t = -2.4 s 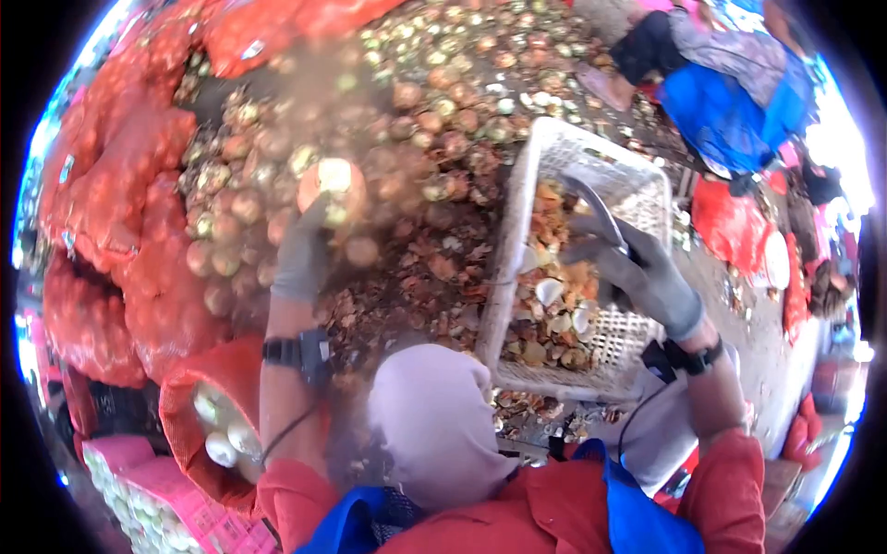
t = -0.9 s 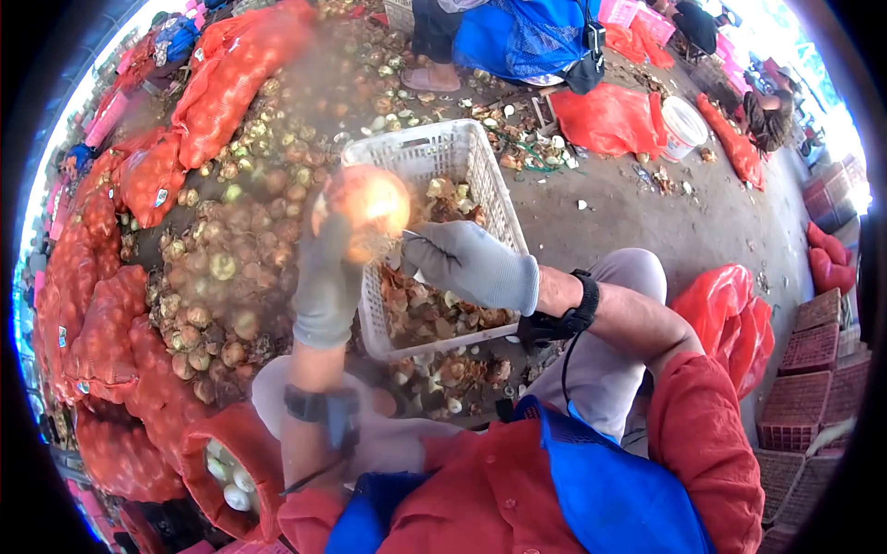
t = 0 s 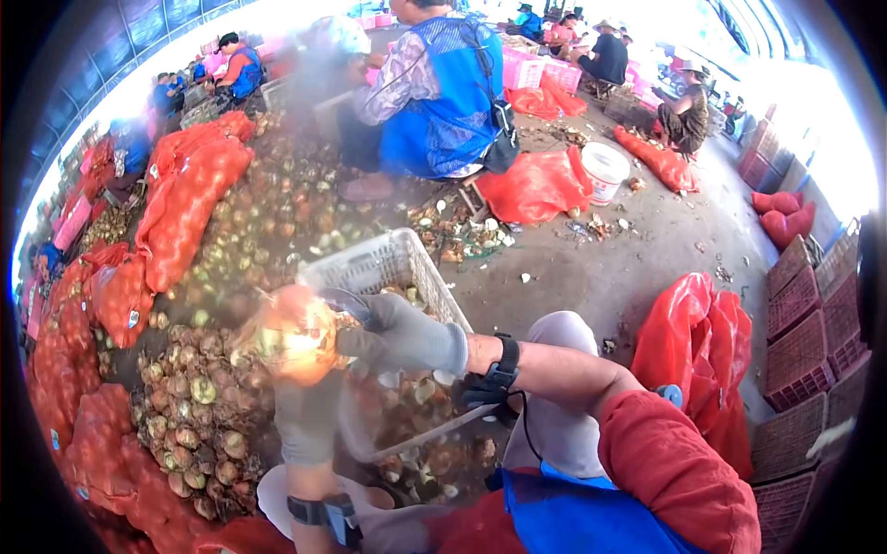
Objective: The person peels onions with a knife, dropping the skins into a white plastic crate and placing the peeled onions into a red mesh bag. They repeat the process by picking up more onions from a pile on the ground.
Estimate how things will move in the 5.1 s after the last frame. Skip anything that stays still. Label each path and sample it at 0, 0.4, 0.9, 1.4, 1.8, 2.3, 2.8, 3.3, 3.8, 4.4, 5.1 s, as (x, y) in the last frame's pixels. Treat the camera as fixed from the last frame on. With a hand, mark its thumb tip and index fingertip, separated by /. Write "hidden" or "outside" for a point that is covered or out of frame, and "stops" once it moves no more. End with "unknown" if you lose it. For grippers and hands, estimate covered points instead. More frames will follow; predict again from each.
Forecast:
curved knife: (358, 307) (348, 293) (356, 202) (366, 312) (354, 360) (371, 344) (382, 325) (379, 361) (309, 330) (328, 253) (361, 284)
large onion: (295, 334) (281, 333) (326, 343) (303, 346) (320, 356) (325, 365) (293, 355) (270, 359) (275, 367) (271, 361) (334, 312)
left hand: (316, 347)/(289, 308) (312, 343)/(252, 305) (340, 355)/(326, 316) (278, 368)/(297, 316) (341, 377)/(328, 327) (342, 385)/(316, 330) (304, 386)/(281, 321) (260, 388)/(260, 325) (282, 391)/(262, 327) (258, 359)/(259, 321) (332, 319)/(303, 283)
right hand: (338, 325)/(323, 318) (347, 318)/(349, 328) (339, 250)/(323, 224) (376, 328)/(368, 312) (386, 352)/(369, 336) (385, 338)/(371, 324) (389, 358)/(391, 363) (372, 395)/(362, 374) (319, 359)/(302, 311) (343, 281)/(315, 259) (387, 331)/(366, 283)

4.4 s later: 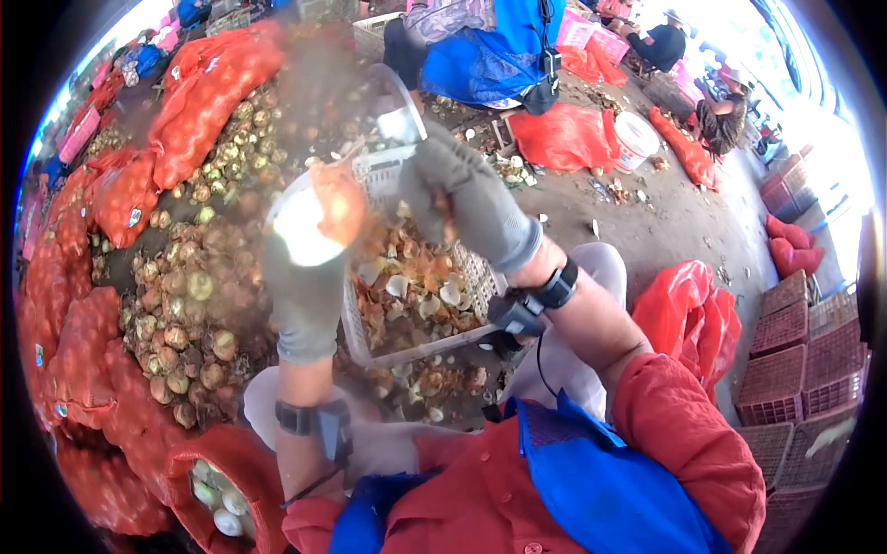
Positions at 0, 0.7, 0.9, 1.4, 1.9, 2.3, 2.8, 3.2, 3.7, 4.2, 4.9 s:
curved knife: (410, 114) (425, 159) (420, 161) (413, 141) (397, 124) (404, 123) (414, 160) (463, 113) (362, 194) (426, 88) (397, 196)
large onion: (317, 217) (356, 200) (363, 200) (363, 194) (329, 203) (315, 210) (367, 201) (354, 208) (347, 189) (358, 202) (356, 204)
left hand: (305, 212)/(311, 175) (380, 193)/(352, 158) (381, 193)/(358, 158) (369, 173)/(345, 148) (356, 193)/(316, 165) (355, 198)/(307, 163) (385, 202)/(345, 161) (371, 191)/(367, 161) (337, 168)/(362, 154) (336, 201)/(353, 157) (358, 208)/(353, 169)
right hand: (425, 140)/(390, 122) (445, 207)/(427, 161) (442, 206)/(421, 162) (421, 165)/(412, 129) (391, 158)/(383, 140) (386, 165)/(386, 117) (408, 199)/(415, 157) (456, 139)/(460, 124) (382, 208)/(367, 152) (441, 108)/(428, 92) (418, 203)/(399, 150)

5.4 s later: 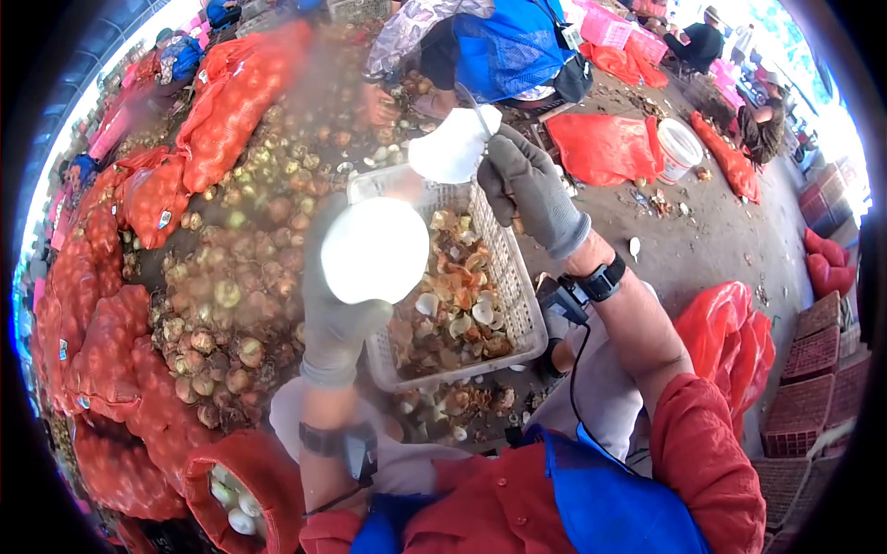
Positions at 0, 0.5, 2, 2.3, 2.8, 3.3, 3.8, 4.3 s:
curved knife: (480, 119) (408, 230) (323, 235) (301, 290) (430, 334) (478, 303) (408, 258) (428, 259)
large onion: (376, 251) (170, 356) (221, 476) stops
onion with shaggy roots: hidden hidden (219, 299) (233, 298) (351, 323) (440, 282) (368, 278) (357, 294)
left hand: (389, 294)/(345, 196) (147, 439)/(142, 379) (227, 293)/(220, 279) (263, 304)/(228, 266) (300, 341)/(325, 274) (404, 269)/(425, 238) (357, 270)/(351, 239) (385, 310)/(349, 242)
right hand: (495, 135)/(465, 142) (406, 238)/(402, 218) (336, 253)/(328, 265) (320, 310)/(318, 315) (439, 362)/(433, 343) (473, 313)/(456, 338) (409, 279)/(408, 274) (420, 282)/(405, 271)

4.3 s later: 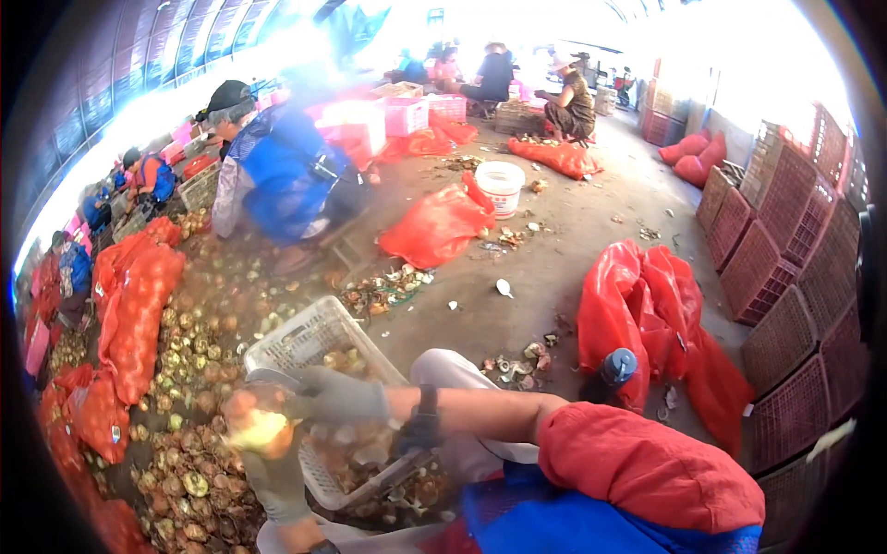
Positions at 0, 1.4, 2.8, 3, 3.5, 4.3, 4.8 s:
curved knife: (284, 381) (300, 425) (300, 441) (294, 456) (290, 433) (275, 415) (267, 405)
onion with shaggy roots: (259, 421) (276, 430) (256, 438) (258, 447) (246, 442) (241, 441) (252, 447)
left hand: (278, 424)/(242, 391) (282, 444)/(272, 404) (262, 455)/(242, 413) (256, 469)/(244, 421) (248, 457)/(238, 423) (237, 450)/(228, 418) (250, 453)/(228, 421)
right hand: (282, 395)/(278, 395) (326, 411)/(314, 404) (316, 458)/(316, 460) (313, 477)/(310, 481) (287, 449)/(264, 412) (264, 438)/(233, 413) (277, 426)/(250, 391)

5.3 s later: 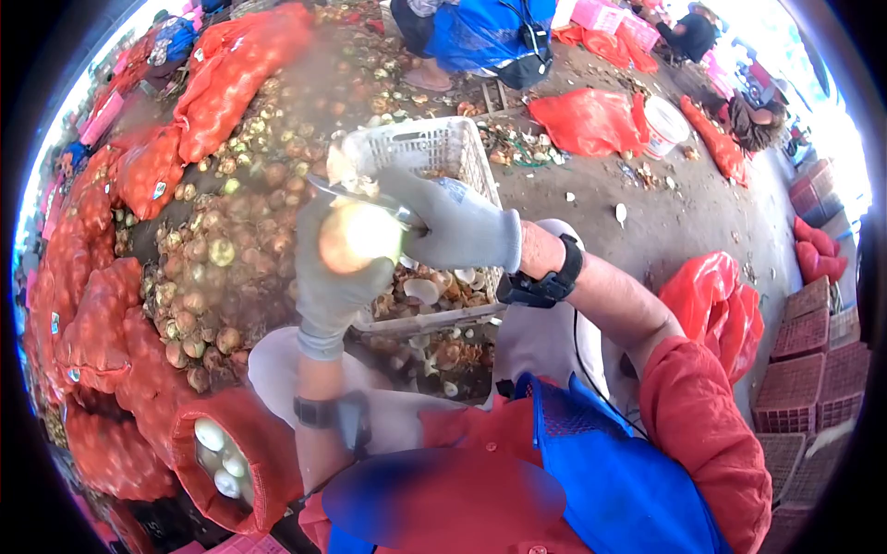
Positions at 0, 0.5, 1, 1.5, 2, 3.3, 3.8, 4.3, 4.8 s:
curved knife: (377, 204) (430, 167) (418, 165) (361, 216) (390, 172) (444, 92) (408, 203) (430, 195) (466, 96)
onion with shaggy roots: (360, 238) (372, 210) (367, 225) (342, 223) (343, 236) (329, 232) (361, 229) stops
left hand: (385, 251)/(345, 196) (342, 217)/(362, 175) (331, 241)/(353, 190) (332, 230)/(346, 185) (323, 267)/(346, 192) (353, 235)/(336, 193) (385, 245)/(336, 189) (367, 246)/(351, 198) (333, 242)/(361, 192)
right hand: (408, 232)/(384, 188) (417, 193)/(409, 157) (415, 176)/(420, 145) (388, 235)/(374, 174) (406, 186)/(389, 158) (435, 121)/(428, 162) (402, 233)/(386, 194) (416, 211)/(410, 194) (439, 179)/(424, 183)

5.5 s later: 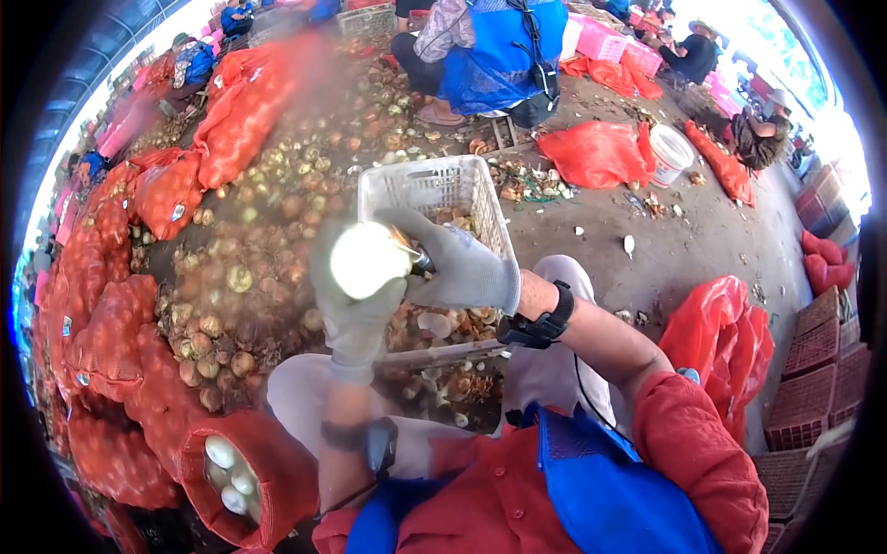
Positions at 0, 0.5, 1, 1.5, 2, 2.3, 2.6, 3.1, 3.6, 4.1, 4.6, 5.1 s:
curved knife: (413, 253) (415, 242) (369, 270) (419, 203) (426, 186) (439, 235) (460, 219) (414, 250) (393, 261) (387, 240) (323, 229) (364, 263)
onion with shaggy roots: (370, 260) (386, 276) (363, 245) (377, 263) (384, 269) (380, 259) (420, 254) (221, 455) stops
golden onion: hidden hidden hidden hidden hidden hidden hidden hidden (240, 363) (264, 338) (238, 277) (313, 266)
left hand: (392, 277)/(338, 220) (404, 289)/(370, 229) (321, 256)/(369, 217) (380, 262)/(377, 219) (389, 284)/(370, 235) (401, 284)/(341, 222) (406, 319)/(325, 242) (202, 449)/(204, 415) (243, 355)/(231, 373) (267, 339)/(254, 341) (252, 290)/(230, 276) (312, 278)/(309, 240)
right hand: (403, 283)/(379, 210) (428, 254)/(407, 221) (387, 287)/(391, 210) (419, 212)/(411, 188) (439, 225)/(425, 189) (449, 251)/(439, 196) (468, 227)/(446, 187) (406, 259)/(387, 216) (393, 268)/(371, 238) (391, 258)/(376, 235) (347, 261)/(334, 247) (364, 286)/(360, 285)

